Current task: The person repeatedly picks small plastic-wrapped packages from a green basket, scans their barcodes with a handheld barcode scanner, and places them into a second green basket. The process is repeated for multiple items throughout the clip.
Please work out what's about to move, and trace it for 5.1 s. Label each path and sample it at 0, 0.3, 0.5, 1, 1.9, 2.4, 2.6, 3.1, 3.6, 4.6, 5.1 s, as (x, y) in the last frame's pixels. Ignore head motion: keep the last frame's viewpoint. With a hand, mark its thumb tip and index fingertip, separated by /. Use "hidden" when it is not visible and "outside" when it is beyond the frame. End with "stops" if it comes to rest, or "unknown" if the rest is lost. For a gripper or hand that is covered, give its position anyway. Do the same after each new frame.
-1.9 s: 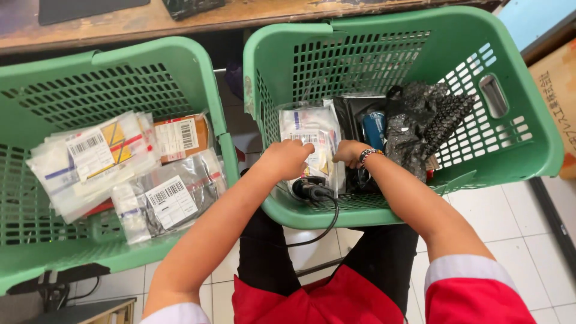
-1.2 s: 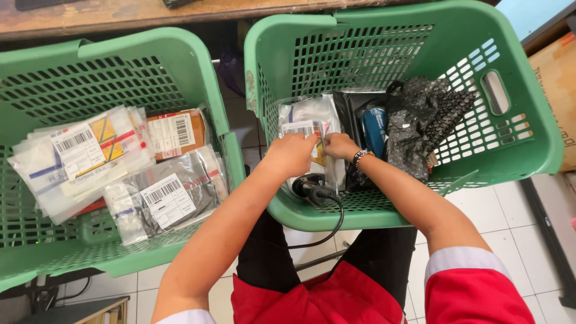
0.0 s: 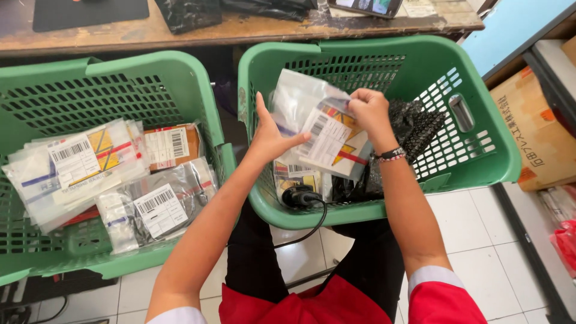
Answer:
black handheld barcode scanner: (301, 197) (301, 197) (301, 197) (301, 197) (309, 194) (317, 170) (329, 156) (348, 149) (351, 147) (302, 184) (298, 191)
clear packet with yellow triangle stickers: (322, 126) (319, 94) (319, 99) (303, 102) (302, 105) (291, 95) (289, 104) (289, 104) (289, 104) (286, 99) (290, 97)
left hand: (308, 138)/(254, 95) (302, 129)/(253, 97) (302, 131)/(278, 105) (286, 121)/(284, 105) (285, 118)/(281, 102) (277, 113)/(275, 97) (278, 116)/(271, 93) (276, 115)/(274, 92) (277, 115)/(276, 93) (274, 117)/(273, 96) (279, 116)/(278, 97)
right hand: (352, 105)/(348, 105) (357, 97)/(355, 95) (346, 107)/(336, 94) (320, 135)/(322, 129) (297, 200)/(300, 184) (331, 181)/(307, 138) (334, 175)/(332, 112) (346, 167)/(374, 112) (347, 166)/(376, 113) (294, 182)/(289, 174) (289, 190)/(288, 181)

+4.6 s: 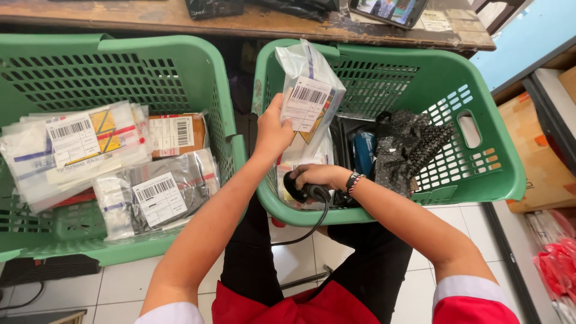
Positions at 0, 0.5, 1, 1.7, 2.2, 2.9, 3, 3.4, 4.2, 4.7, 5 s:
black handheld barcode scanner: (306, 189) (299, 197) stops
clear packet with yellow triangle stickers: (308, 101) (311, 105) (301, 93) (230, 105) (150, 142) (157, 192) (155, 193) (154, 194) (153, 202) stops
left hand: (287, 119)/(289, 99) (292, 119)/(293, 101) (290, 110)/(283, 91) (173, 127)/(153, 111) (79, 163)/(70, 146) (82, 196)/(75, 169) (82, 195)/(74, 169) (105, 186)/(91, 170) (229, 155)/(236, 148) (305, 151)/(313, 144) (286, 157)/(298, 147)
right hand: (298, 187)/(291, 179) (291, 195)/(289, 187) (300, 150)/(291, 142) (277, 142)/(274, 133) (204, 128)/(214, 130) (191, 170)/(198, 163) (197, 171)/(200, 164) (179, 159)/(181, 158) (271, 126)/(273, 127) (323, 155)/(324, 152) (318, 178)/(323, 177)

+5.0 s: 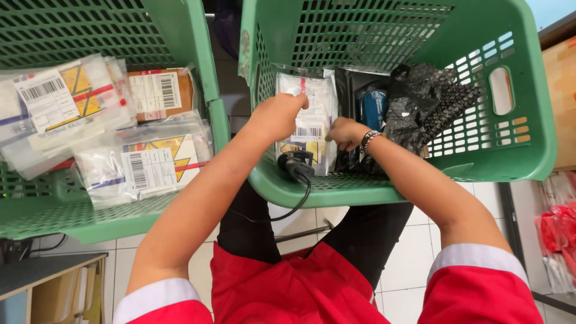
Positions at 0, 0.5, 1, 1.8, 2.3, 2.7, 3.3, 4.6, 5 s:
black handheld barcode scanner: (296, 167) (296, 167) (296, 167) (296, 167) (296, 167) (296, 167) (296, 167) (304, 163) (331, 167)
clear packet with yellow and black patterned stickers: (306, 124) (306, 119) (307, 116) (334, 127) (338, 113) (350, 103) (331, 76) (314, 71) (299, 100)
left hand: (287, 117)/(303, 104) (290, 120)/(306, 106) (292, 118)/(308, 102) (315, 122)/(334, 59) (322, 101)/(319, 94) (331, 107)/(321, 93) (303, 74)/(305, 59) (288, 70)/(288, 56) (275, 87)/(275, 72)
right hand: (326, 138)/(332, 136) (324, 141)/(332, 143) (321, 134)/(326, 130) (350, 106)/(353, 104) (344, 112)/(348, 100) (376, 72)/(382, 68) (369, 102)/(375, 98) (295, 167)/(299, 168) (328, 169)/(330, 169)

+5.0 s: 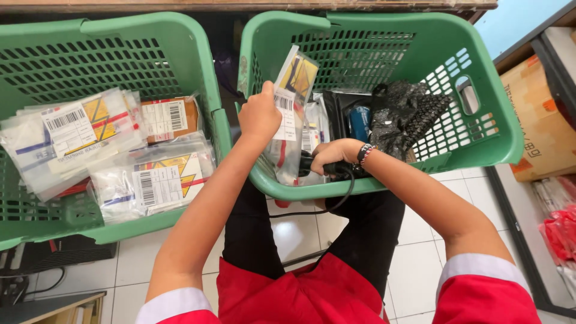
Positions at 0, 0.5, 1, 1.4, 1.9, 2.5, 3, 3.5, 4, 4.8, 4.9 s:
black handheld barcode scanner: (322, 167) (369, 125) (370, 168) (352, 185) (347, 169) (311, 161) (295, 171) stops
clear packet with yellow and black patterned stickers: (290, 112) (298, 80) (309, 82) (309, 89) (306, 90) (293, 66) (274, 53) (212, 80) (123, 132) (142, 169) (141, 171)
left hand: (269, 105)/(268, 92) (268, 77)/(264, 66) (278, 95)/(285, 63) (277, 100)/(287, 65) (275, 100)/(284, 66) (264, 91)/(261, 52) (260, 88)/(244, 51) (194, 111)/(173, 84) (49, 146)/(30, 121) (93, 178)/(98, 173) (92, 177)/(93, 179)
right hand: (320, 172)/(323, 173) (366, 127)/(362, 130) (349, 199)/(350, 164) (331, 214)/(332, 183) (334, 203)/(342, 161) (308, 158)/(303, 147) (300, 126)/(304, 111) (266, 107)/(284, 71) (176, 122)/(160, 64) (186, 146)/(175, 146) (188, 150)/(178, 146)

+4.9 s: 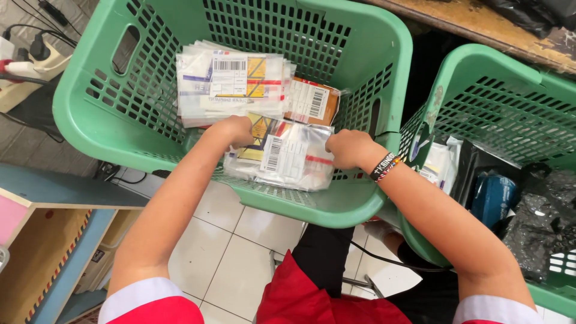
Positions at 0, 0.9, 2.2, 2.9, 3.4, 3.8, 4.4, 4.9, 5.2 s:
clear packet with yellow and black patterned stickers: (281, 153) (288, 168) stops
clear packet with yellow square sticker: (437, 167) (437, 167) (438, 185) (518, 210) (503, 206) (531, 186) (513, 186) (522, 159) (522, 163)
left hand: (246, 142)/(243, 142) (373, 154)/(373, 148) (452, 187)/(453, 176) (497, 189)/(545, 137) (501, 184)/(506, 174) (535, 169)/(536, 120) (511, 168)/(511, 151) (512, 139)/(509, 123) (515, 141)/(515, 123)
right hand: (341, 160)/(330, 150) (442, 120)/(436, 114) (460, 202)/(463, 198) (570, 198)/(572, 195) (539, 211)/(551, 204) outside outside (502, 231)/(523, 230) (425, 222)/(425, 220)

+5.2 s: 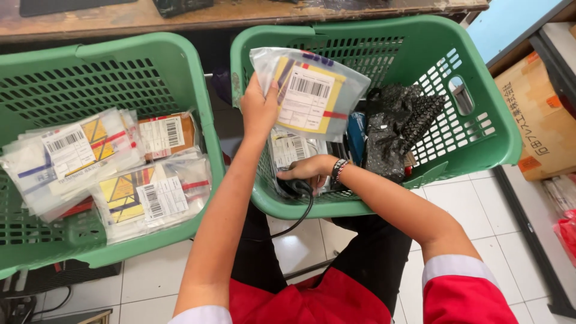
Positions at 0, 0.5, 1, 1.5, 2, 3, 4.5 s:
black handheld barcode scanner: (293, 184) (297, 182) (319, 165) (355, 157) (357, 161) (304, 176) (304, 176)
clear packet with yellow square sticker: (309, 94) (306, 94) (302, 79) (305, 76) (305, 75) (300, 69) (112, 175)
left hand: (274, 81)/(269, 69) (272, 84)/(267, 70) (266, 76)/(258, 61) (265, 76)/(260, 60) (265, 73)/(264, 62) (268, 68)/(259, 57) (59, 201)/(6, 182)
right hand: (280, 175)/(292, 173) (287, 182)/(293, 186) (334, 202)/(309, 173) (335, 200)/(336, 158) (337, 202)/(338, 159) (302, 157)/(305, 135) (165, 167)/(158, 136)

